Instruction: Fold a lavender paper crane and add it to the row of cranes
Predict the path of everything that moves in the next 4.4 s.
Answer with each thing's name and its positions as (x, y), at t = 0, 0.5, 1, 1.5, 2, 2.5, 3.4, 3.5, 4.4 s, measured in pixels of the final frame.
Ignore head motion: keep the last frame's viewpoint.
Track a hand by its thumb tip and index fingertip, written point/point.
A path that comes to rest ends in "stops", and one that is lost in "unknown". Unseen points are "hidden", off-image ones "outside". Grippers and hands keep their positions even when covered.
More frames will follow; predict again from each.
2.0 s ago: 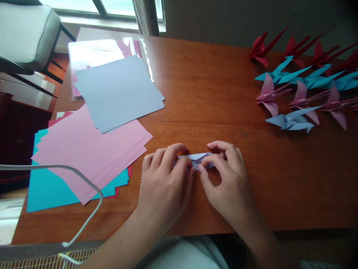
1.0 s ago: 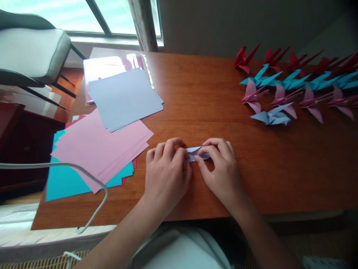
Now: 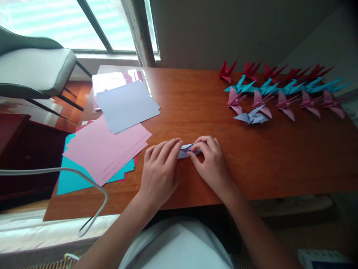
lavender folded paper crane: (185, 150) (185, 151) (181, 155) (189, 133) (188, 108) (185, 108) (183, 107) (183, 106) (193, 111)
left hand: (175, 160)/(184, 144) (193, 184)/(189, 154) (165, 163)/(167, 142) (183, 139)/(183, 136) (189, 112)/(186, 116) (186, 116)/(183, 119) (183, 116)/(186, 117) (184, 116)/(187, 116) (183, 114)/(189, 111)
right hand: (192, 151)/(192, 152) (191, 154)/(189, 146) (190, 155)/(190, 154) (193, 138)/(198, 139) (189, 108)/(190, 111) (189, 115)/(187, 116) (188, 115)/(182, 111) (187, 116)/(183, 112) (195, 112)/(189, 109)

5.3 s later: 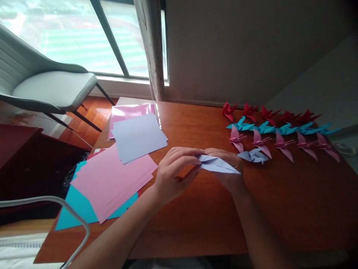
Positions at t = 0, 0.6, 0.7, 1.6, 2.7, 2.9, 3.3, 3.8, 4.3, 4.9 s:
lavender folded paper crane: (215, 164) (215, 163) (215, 163) (197, 160) (204, 169) (205, 170) (206, 171) (207, 171) (207, 169) (209, 160)
left hand: (202, 168)/(204, 167) (199, 166)/(202, 165) (199, 166)/(203, 165) (199, 158)/(194, 162) (209, 166)/(203, 175) (210, 169)/(204, 176) (211, 172)/(207, 179) (211, 173)/(207, 179) (212, 170)/(206, 177) (215, 173)/(207, 180)
right hand: (204, 165)/(203, 162) (203, 166)/(201, 163) (204, 165)/(202, 164) (198, 160)/(198, 162) (202, 153)/(206, 163) (204, 151)/(207, 160) (207, 149)/(206, 156) (209, 147)/(208, 157) (212, 145)/(211, 156) (209, 146)/(213, 158)

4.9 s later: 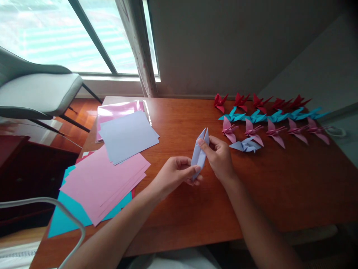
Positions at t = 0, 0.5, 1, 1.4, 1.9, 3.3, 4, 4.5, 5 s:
lavender folded paper crane: (200, 154) (201, 152) (196, 155) (202, 150) (204, 146) (194, 158) (197, 165) (190, 155) (195, 147)
left hand: (206, 166)/(199, 173) (206, 170)/(198, 173) (202, 163)/(199, 172) (205, 164)/(200, 173) (204, 164)/(199, 172) (200, 162)/(198, 171) (205, 169)/(200, 179) (196, 156)/(192, 166) (199, 158)/(196, 168)
right hand: (199, 140)/(204, 151) (200, 139)/(207, 152) (194, 144)/(199, 153) (199, 142)/(203, 151) (204, 137)/(207, 148) (189, 151)/(197, 158) (202, 139)/(206, 154) (191, 149)/(199, 158) (196, 144)/(202, 154)

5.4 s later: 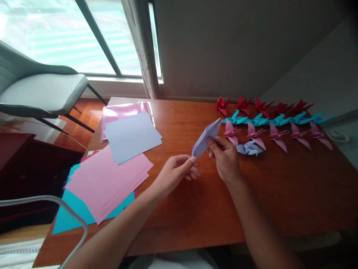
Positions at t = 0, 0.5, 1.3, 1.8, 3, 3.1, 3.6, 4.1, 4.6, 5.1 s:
lavender folded paper crane: (205, 139) (204, 142) (192, 157) (189, 159) (198, 150) (199, 152) (193, 155) (192, 155) (193, 154) (190, 153)
left hand: (200, 157)/(199, 169) (184, 147)/(185, 160) (194, 153)/(188, 158) (192, 152)/(188, 162) (194, 157)/(199, 152) (195, 156)/(198, 157) (197, 162)/(197, 166) (197, 160)/(199, 168) (197, 163)/(197, 173) (196, 158)/(198, 166)
right hand: (207, 139)/(209, 152) (203, 142)/(206, 153) (193, 151)/(195, 160) (192, 152)/(192, 158) (208, 142)/(210, 139) (204, 146)/(207, 142) (194, 155)/(192, 152) (201, 146)/(201, 140) (196, 153)/(194, 149) (193, 157)/(192, 155)

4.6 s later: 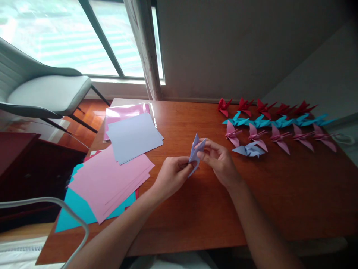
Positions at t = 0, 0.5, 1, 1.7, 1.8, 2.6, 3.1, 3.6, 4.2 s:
left hand: (199, 164)/(198, 174) (197, 159)/(199, 166) (197, 157)/(200, 164) (197, 157)/(198, 165) (197, 157)/(199, 164) (194, 158)/(196, 163) (193, 156)/(198, 165) (193, 157)/(199, 166) (191, 155)/(198, 165)
right hand: (197, 154)/(196, 150) (195, 158)/(193, 156) (193, 158)/(188, 155) (192, 156)/(187, 150) (193, 155)/(188, 150) (198, 152)/(197, 155) (199, 153)/(195, 154) (197, 155)/(196, 157) (199, 154)/(194, 158)

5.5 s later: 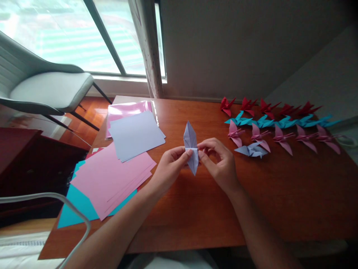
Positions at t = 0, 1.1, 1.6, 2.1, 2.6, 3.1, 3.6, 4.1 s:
right hand: (200, 152)/(198, 149) (197, 150)/(198, 152) (198, 149)/(199, 152) (197, 150)/(196, 155) (197, 157)/(192, 157) (197, 153)/(195, 158) (196, 156)/(194, 162) (199, 153)/(198, 157)

